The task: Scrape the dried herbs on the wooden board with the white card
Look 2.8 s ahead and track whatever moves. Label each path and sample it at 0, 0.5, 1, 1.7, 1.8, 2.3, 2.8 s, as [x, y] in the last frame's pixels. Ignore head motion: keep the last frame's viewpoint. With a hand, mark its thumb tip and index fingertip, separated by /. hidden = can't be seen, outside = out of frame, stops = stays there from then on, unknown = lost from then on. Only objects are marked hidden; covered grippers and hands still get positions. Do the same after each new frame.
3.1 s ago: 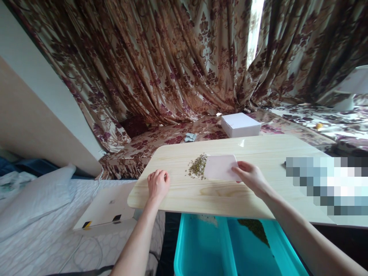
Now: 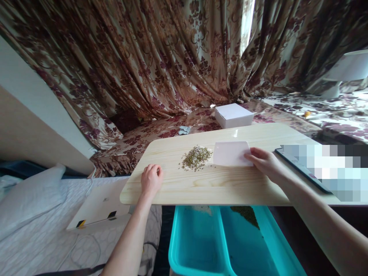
white plastic card: [231, 154] [225, 153] [228, 155] [224, 165] [226, 167] [236, 185] [257, 187]
right hand: [243, 154]/[242, 154] [236, 151]/[236, 153] [241, 153]/[236, 152] [238, 159]/[231, 158] [241, 160]/[233, 160] [253, 174]/[246, 176] [278, 186]/[273, 185]

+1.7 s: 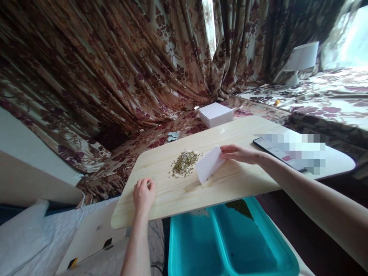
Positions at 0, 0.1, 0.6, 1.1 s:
white plastic card: [209, 165] [211, 167] [221, 183] [240, 180]
right hand: [220, 157]/[214, 157] [222, 158]/[217, 159] [232, 170]/[229, 172] [256, 176]/[253, 176]

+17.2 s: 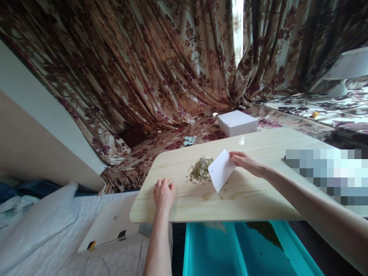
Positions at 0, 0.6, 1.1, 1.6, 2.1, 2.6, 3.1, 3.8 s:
white plastic card: [221, 170] [221, 172] [210, 182] [225, 179] [232, 168] [236, 177] [248, 199] [232, 166]
right hand: [230, 160]/[227, 162] [230, 160]/[227, 162] [220, 168]/[216, 169] [230, 165]/[229, 166] [244, 164]/[242, 163] [249, 171]/[246, 172] [264, 192]/[258, 192] [245, 166]/[245, 166]

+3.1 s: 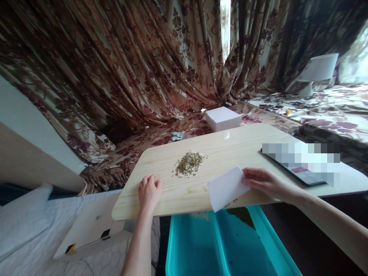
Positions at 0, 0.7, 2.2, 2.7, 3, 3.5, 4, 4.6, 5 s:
white plastic card: [228, 188] [216, 159] [200, 169] [192, 175] [199, 171] [211, 166] [206, 169] [197, 173] [197, 177]
teal two-compartment plastic bin: [218, 242] [218, 242] [218, 242] [218, 242] [218, 242] [218, 242] [212, 242] [176, 249] [172, 254]
left hand: [159, 179]/[156, 176] [159, 178]/[156, 175] [164, 182]/[165, 178] [165, 182]/[165, 178] [165, 183]/[165, 178] [197, 217]/[196, 203] [210, 248]/[214, 236] [171, 265]/[184, 259] [170, 264]/[181, 263]
right hand: [241, 181]/[236, 181] [226, 158]/[227, 158] [211, 168]/[211, 166] [204, 175]/[204, 173] [209, 170]/[210, 169] [223, 167]/[223, 165] [218, 169]/[219, 168] [208, 173]/[209, 172] [208, 176]/[209, 175]

